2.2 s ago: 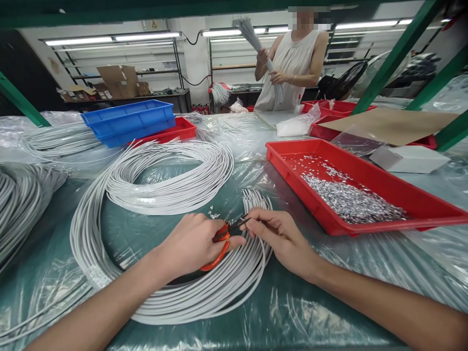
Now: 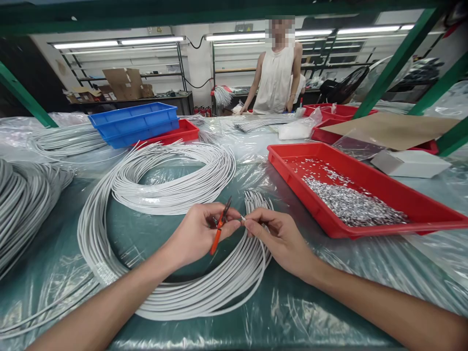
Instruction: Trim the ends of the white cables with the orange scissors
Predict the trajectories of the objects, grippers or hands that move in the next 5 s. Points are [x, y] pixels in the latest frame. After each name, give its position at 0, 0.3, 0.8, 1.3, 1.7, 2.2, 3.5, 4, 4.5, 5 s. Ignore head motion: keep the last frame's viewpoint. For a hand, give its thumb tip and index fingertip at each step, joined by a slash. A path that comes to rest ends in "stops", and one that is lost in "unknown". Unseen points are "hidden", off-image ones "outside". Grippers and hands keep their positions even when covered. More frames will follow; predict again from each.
orange scissors: [219, 226] [224, 226] [226, 236] [221, 228] [219, 223] [227, 230] [228, 232] [227, 227] [228, 222] [227, 222]
white cable: [252, 292] [255, 296] [255, 302] [250, 301] [250, 296] [256, 297] [251, 299] [249, 292] stops
left hand: [242, 221]/[239, 221] [230, 229]/[240, 226] [233, 238]/[221, 248] [236, 241]/[232, 249] [240, 231]/[231, 243] [233, 234]/[225, 243] [233, 247]/[226, 249] [243, 243]/[231, 245] [242, 234]/[237, 232] [237, 232]/[236, 232]
right hand: [244, 220]/[246, 233] [243, 224]/[240, 236] [240, 236]/[238, 248] [240, 240]/[237, 248] [244, 232]/[242, 237] [243, 229]/[241, 243] [240, 237]/[240, 250] [245, 228]/[244, 238] [245, 224]/[244, 236] [241, 230]/[244, 236]

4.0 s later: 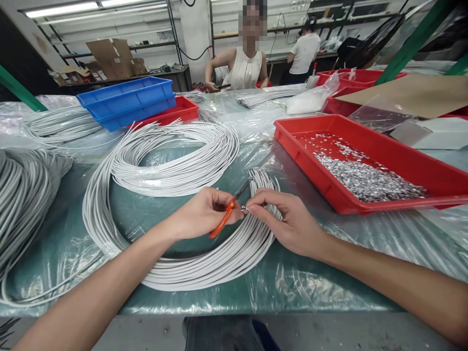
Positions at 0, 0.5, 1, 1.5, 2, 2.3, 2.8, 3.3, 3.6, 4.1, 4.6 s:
orange scissors: [231, 206] [232, 201] [231, 200] [231, 203] [213, 186] [210, 182] [211, 183] [216, 185] [213, 183] [212, 182] [219, 190]
white cable: [254, 266] [256, 269] [255, 269] [255, 272] [254, 267] [250, 268] outside [228, 314] stops
white cable: hidden hidden hidden hidden hidden hidden hidden hidden hidden [277, 205] [278, 217]
left hand: [248, 221]/[235, 223] [246, 212]/[242, 211] [242, 211]/[240, 211] [244, 214]/[243, 213] [209, 192]/[203, 196] [209, 188]/[201, 192] [206, 187]/[206, 193] [210, 190]/[212, 195] [207, 189]/[209, 193] [206, 189]/[206, 193] [216, 195]/[207, 200]
right hand: [250, 206]/[249, 216] [250, 202]/[248, 215] [246, 209]/[249, 214] [247, 209]/[248, 221] [248, 198]/[252, 209] [247, 197]/[253, 205] [372, 296]/[408, 350] outside [278, 233]/[298, 248] [272, 173]/[280, 178] [261, 172]/[256, 184]

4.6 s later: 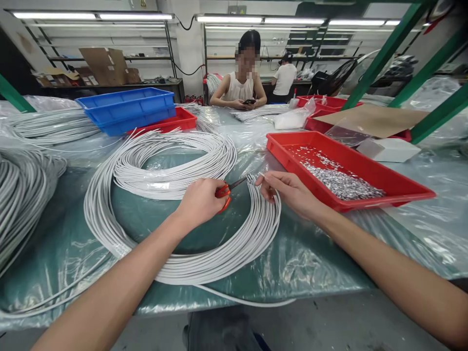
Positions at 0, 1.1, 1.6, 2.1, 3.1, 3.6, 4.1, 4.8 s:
orange scissors: [226, 192] [237, 203] [239, 203] [238, 204] stops
white cable: [279, 213] [277, 225] [278, 226] [278, 229] [281, 223] [281, 221] [281, 221] [279, 226]
left hand: [223, 197]/[216, 201] [249, 204]/[228, 212] [253, 207]/[230, 217] [251, 206]/[228, 215] [253, 206]/[229, 221] stops
right hand: [265, 175]/[259, 186] [257, 183]/[254, 194] [259, 184]/[254, 196] [258, 184]/[255, 198] [257, 184]/[254, 196] [256, 181]/[254, 197] [256, 185]/[251, 199] [255, 190]/[250, 195]

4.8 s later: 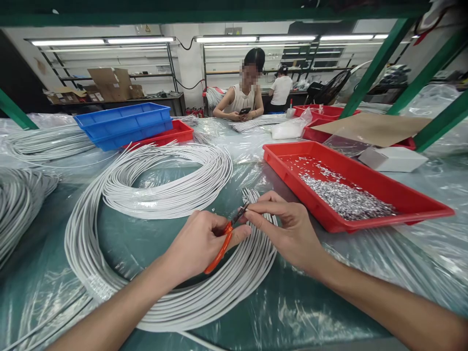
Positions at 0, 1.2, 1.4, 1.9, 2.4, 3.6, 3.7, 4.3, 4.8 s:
orange scissors: [228, 231] [228, 233] [226, 231] [227, 231] [227, 234] [227, 231] [227, 231] [219, 228] [214, 223]
white cable: [273, 258] [274, 264] [274, 261] [277, 255] [276, 264] [279, 266] [282, 261] [283, 258] [274, 265]
left hand: [244, 232]/[220, 251] [247, 234]/[223, 254] [245, 231]/[227, 251] [245, 231]/[222, 249] [245, 233]/[221, 252] [243, 233]/[214, 246] [242, 233]/[212, 242] [239, 225]/[222, 240] [237, 219]/[237, 223]
right hand: [246, 213]/[241, 219] [251, 210]/[245, 214] [249, 208]/[244, 215] [248, 203]/[245, 223] [247, 212]/[244, 221] [252, 210]/[250, 222] [250, 211]/[251, 227] [248, 211]/[242, 220] [246, 217]/[241, 222]

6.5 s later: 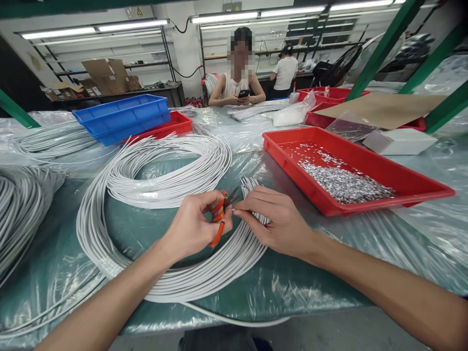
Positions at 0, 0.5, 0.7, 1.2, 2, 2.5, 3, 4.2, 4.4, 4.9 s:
white cable: [264, 252] [264, 250] [267, 245] [269, 237] [265, 238] [266, 236] [267, 240] [268, 234] [268, 232] [265, 238]
left hand: [226, 217]/[226, 218] [227, 203]/[226, 209] [230, 204]/[227, 209] [232, 210]/[211, 220] [233, 214]/[214, 224] [234, 215]/[210, 225] [240, 215]/[217, 232] [240, 218]/[216, 231] [236, 213]/[219, 224] [236, 206]/[237, 206]
right hand: [238, 211]/[235, 217] [237, 204]/[231, 206] [241, 194]/[238, 205] [243, 191]/[239, 201] [240, 196]/[241, 208] [239, 196]/[240, 209] [242, 197]/[241, 203] [240, 196]/[244, 199] [243, 189]/[243, 199] [239, 198]/[251, 221]

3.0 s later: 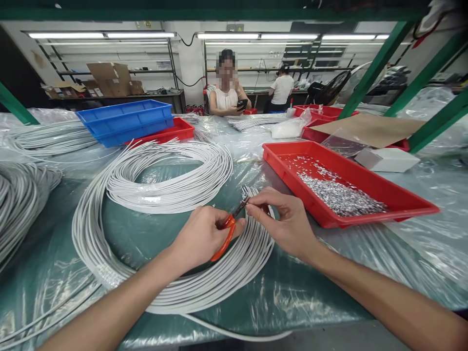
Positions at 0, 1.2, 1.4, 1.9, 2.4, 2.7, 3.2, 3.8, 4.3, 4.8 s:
orange scissors: [230, 223] [230, 224] [226, 219] [223, 217] [225, 218] [227, 215] [219, 208] [217, 210] [221, 211] [223, 216]
white cable: [272, 249] [273, 243] [274, 241] [271, 247] [269, 252] [268, 253] [269, 253] [267, 257] stops
left hand: [244, 223]/[221, 239] [244, 226]/[220, 238] [241, 221]/[223, 231] [242, 214]/[242, 214] [238, 216]/[242, 217] [235, 219]/[239, 220] [245, 211]/[238, 216] [239, 213]/[234, 216] [234, 220]/[235, 216] [237, 219]/[234, 219]
right hand: [247, 205]/[246, 211] [247, 204]/[249, 208] [249, 197]/[248, 207] [245, 206]/[256, 229] [242, 210]/[250, 231] [243, 206]/[250, 227] [241, 209]/[240, 222] [240, 212]/[237, 222] [240, 212]/[238, 217] [242, 209]/[242, 218]

